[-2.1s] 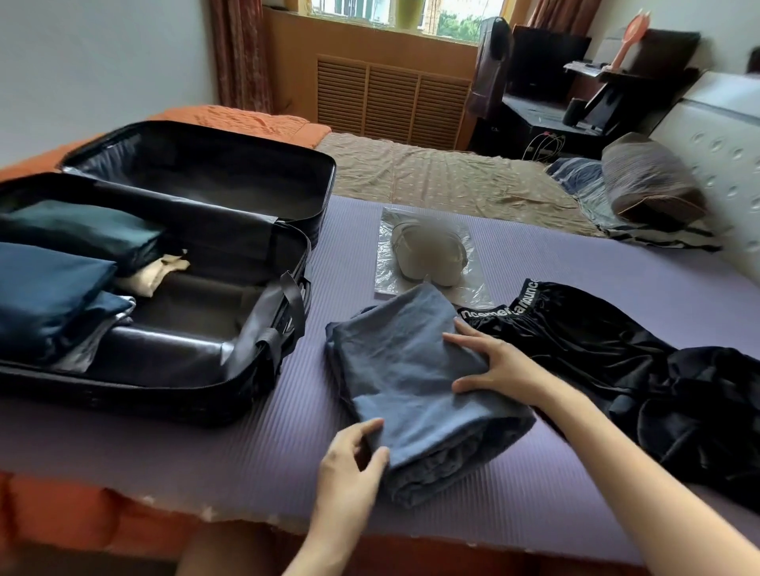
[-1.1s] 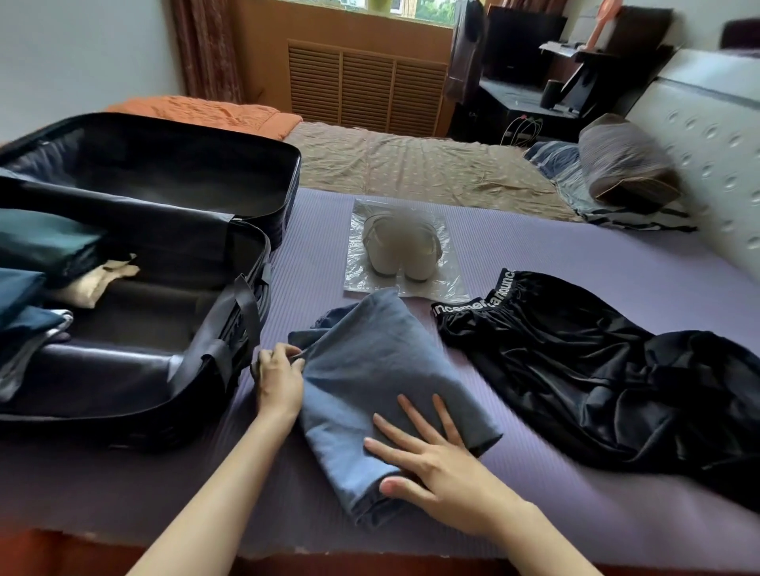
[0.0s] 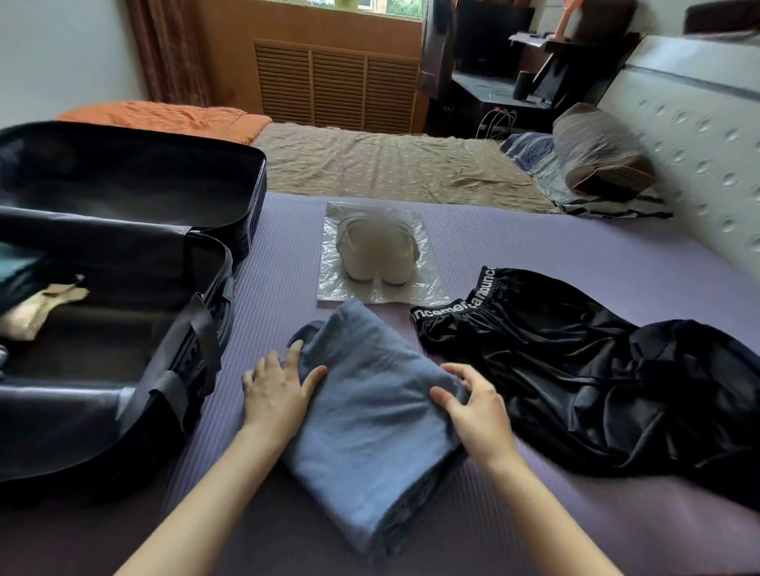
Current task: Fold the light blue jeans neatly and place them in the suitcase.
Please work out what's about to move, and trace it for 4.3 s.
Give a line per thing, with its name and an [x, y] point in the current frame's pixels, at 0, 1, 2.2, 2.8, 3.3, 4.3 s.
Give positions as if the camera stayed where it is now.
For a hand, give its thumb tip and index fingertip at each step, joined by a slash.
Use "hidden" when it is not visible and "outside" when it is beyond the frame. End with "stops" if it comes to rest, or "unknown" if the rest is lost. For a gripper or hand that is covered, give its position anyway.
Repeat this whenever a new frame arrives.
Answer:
light blue jeans: [370, 422] [377, 428] [104, 287] [100, 308] [103, 314] [115, 309]
left hand: [333, 365]/[299, 355] [319, 411]/[288, 343] [14, 260]/outside [28, 294]/[21, 254] [41, 289]/outside [79, 320]/[59, 275]
right hand: [429, 395]/[438, 372] [424, 447]/[469, 392] [202, 278]/[239, 220] [152, 302]/[194, 261] [142, 305]/[193, 268] [125, 338]/[188, 290]

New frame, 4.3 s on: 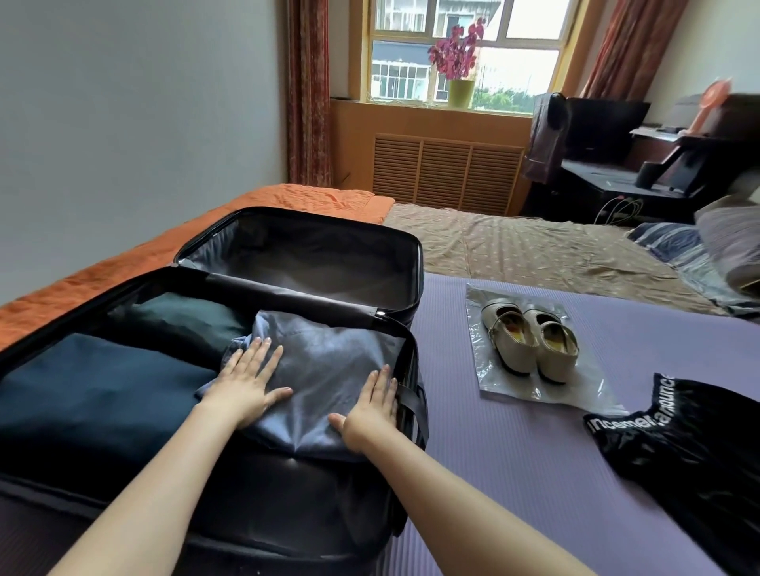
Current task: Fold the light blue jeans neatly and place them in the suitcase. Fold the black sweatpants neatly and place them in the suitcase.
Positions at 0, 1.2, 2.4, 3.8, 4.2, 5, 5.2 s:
black sweatpants with lettered waistband: [691, 457] [691, 457] outside [683, 521] [664, 520] [700, 527] [724, 542]
left hand: [288, 384]/[276, 341] [589, 522]/[549, 471] [591, 498]/[565, 475] [479, 524]/[468, 542] [449, 520]/[434, 504] [446, 538]/[427, 503] [436, 545]/[427, 505]
right hand: [330, 409]/[380, 369] [668, 500]/[667, 471] [746, 552]/[712, 511] [482, 362]/[476, 365] [453, 380]/[453, 373] [485, 412]/[480, 390] [527, 468]/[516, 433]

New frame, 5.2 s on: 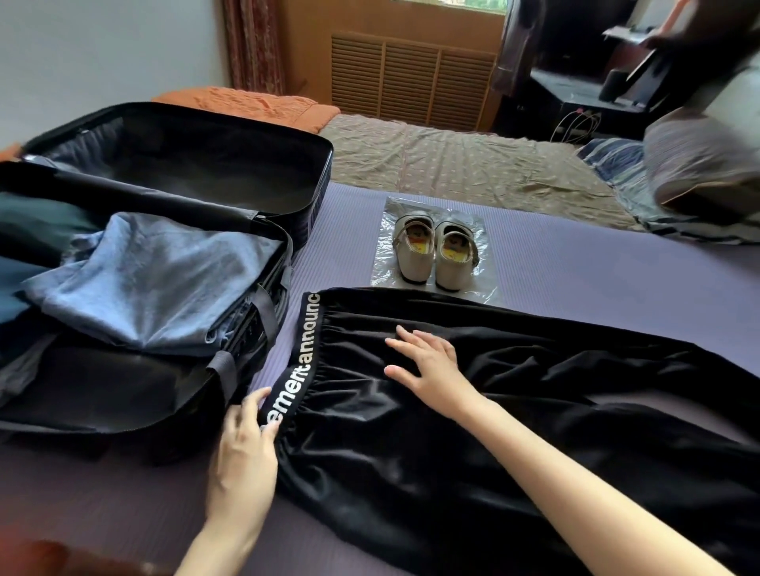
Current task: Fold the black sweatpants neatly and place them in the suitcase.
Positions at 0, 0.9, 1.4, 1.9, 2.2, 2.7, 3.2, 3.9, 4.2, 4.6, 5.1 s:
black sweatpants with lettered waistband: [511, 410] [553, 462] [553, 462] [534, 449] [528, 457] [539, 465] [539, 465] [574, 465] [574, 459] [567, 454] [586, 464]
left hand: [274, 426]/[272, 393] [369, 440]/[335, 412] [390, 407]/[379, 371] [420, 408]/[400, 356] [416, 414]/[395, 358] [507, 453]/[484, 398] [642, 553]/[601, 465] [741, 538]/[717, 472] outside/[724, 522] outside/[728, 539] outside/[718, 509]
right hand: [384, 361]/[384, 332] [561, 505]/[554, 430] [562, 467]/[557, 425] [546, 405]/[543, 377] [586, 477]/[560, 419] [649, 489]/[645, 442] outside outside outside outside outside

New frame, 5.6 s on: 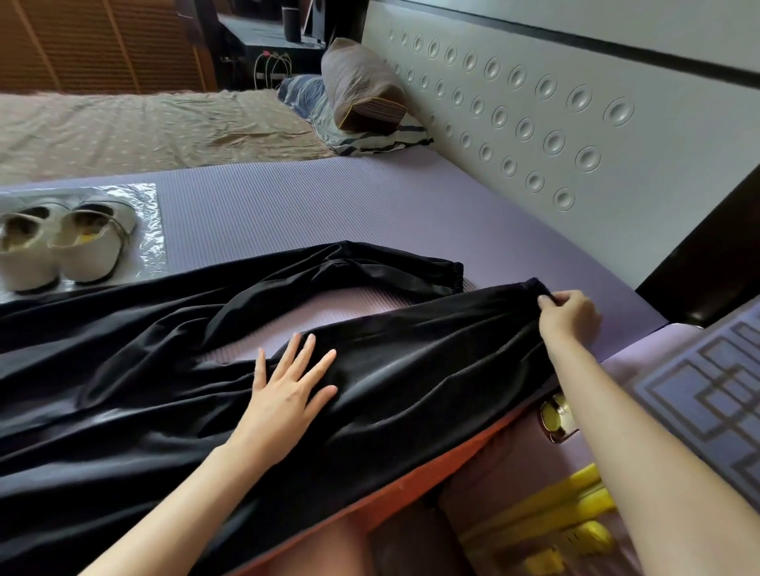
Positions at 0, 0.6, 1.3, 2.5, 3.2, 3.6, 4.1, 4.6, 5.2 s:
black sweatpants with lettered waistband: [226, 398] [235, 399] [241, 396] [263, 385] [226, 370] [216, 374] [216, 374] [216, 374] [280, 337]
left hand: [335, 389]/[333, 344] [304, 324]/[306, 334] [325, 345]/[325, 337] [259, 291]/[265, 279] [131, 255]/[133, 246] [191, 317]/[176, 286] [183, 337]/[180, 295] [233, 316]/[240, 289] [335, 304]/[330, 276]
right hand: [540, 298]/[546, 299] [558, 290]/[561, 297] [448, 275]/[474, 279] [385, 285]/[387, 264] [303, 240]/[294, 226] [250, 330]/[240, 306] [297, 294]/[285, 290] [379, 296]/[392, 269] [487, 242]/[481, 235]

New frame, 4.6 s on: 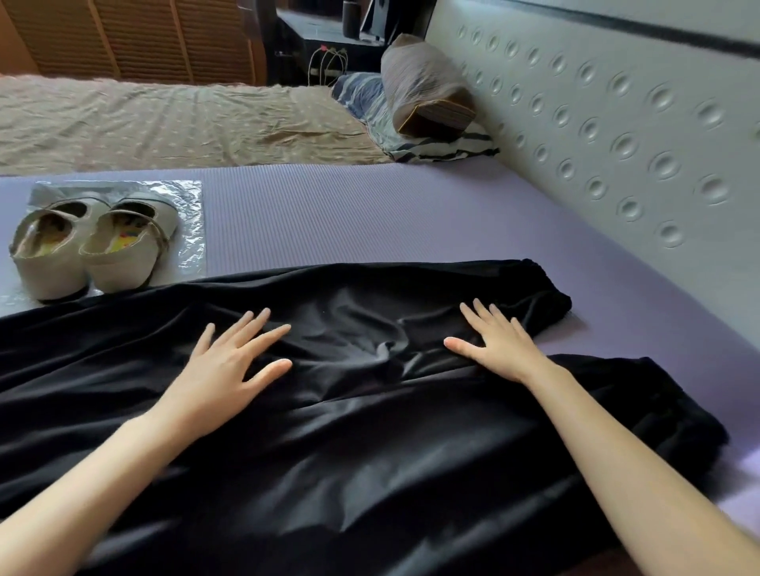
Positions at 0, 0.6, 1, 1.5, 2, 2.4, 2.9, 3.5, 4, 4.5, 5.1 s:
black sweatpants with lettered waistband: [315, 422] [334, 400] [337, 391] [313, 419] [313, 419] [313, 419] [212, 430] [176, 442] [92, 565] outside outside
left hand: [284, 367]/[289, 320] [400, 350]/[392, 310] [414, 346]/[408, 307] [377, 318]/[359, 278] [274, 327]/[269, 293] outside outside outside outside outside outside
right hand: [447, 339]/[462, 304] [581, 282]/[576, 273] [539, 259]/[545, 267] [489, 261]/[505, 249] [426, 282]/[438, 257] [193, 302]/[200, 283] [186, 303]/[192, 290] [184, 302]/[194, 293] [190, 410]/[158, 407] outside outside

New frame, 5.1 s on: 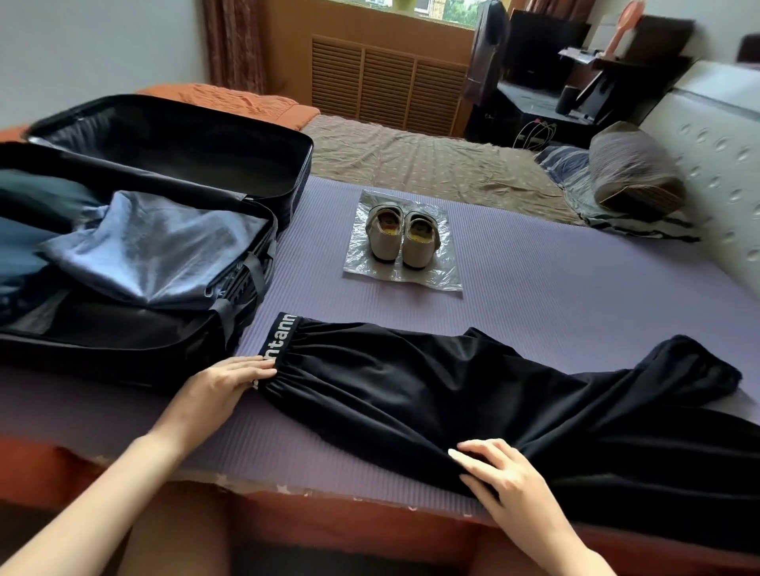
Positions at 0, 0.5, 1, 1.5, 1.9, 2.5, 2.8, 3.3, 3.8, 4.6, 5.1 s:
black sweatpants with lettered waistband: [499, 416] [499, 425] [498, 428] [510, 423] [508, 417] [504, 420] [499, 419] [506, 426] [515, 431] [515, 430] [523, 435]
left hand: [245, 388]/[273, 373] [267, 393]/[269, 387] [334, 426]/[340, 416] [346, 418]/[339, 421] [501, 455]/[503, 440] [536, 470]/[546, 460] [534, 472]/[547, 466] [522, 506]/[542, 502] [555, 501]/[541, 501] [635, 470]/[618, 440] [636, 470]/[619, 438]
right hand: [463, 471]/[449, 452] [464, 480]/[453, 465] [451, 473]/[454, 466] [453, 487]/[446, 475] [580, 441]/[565, 415] [612, 431]/[617, 428] [626, 436]/[619, 430] [677, 534]/[676, 522] [668, 528]/[659, 522] [667, 380]/[704, 377] outside

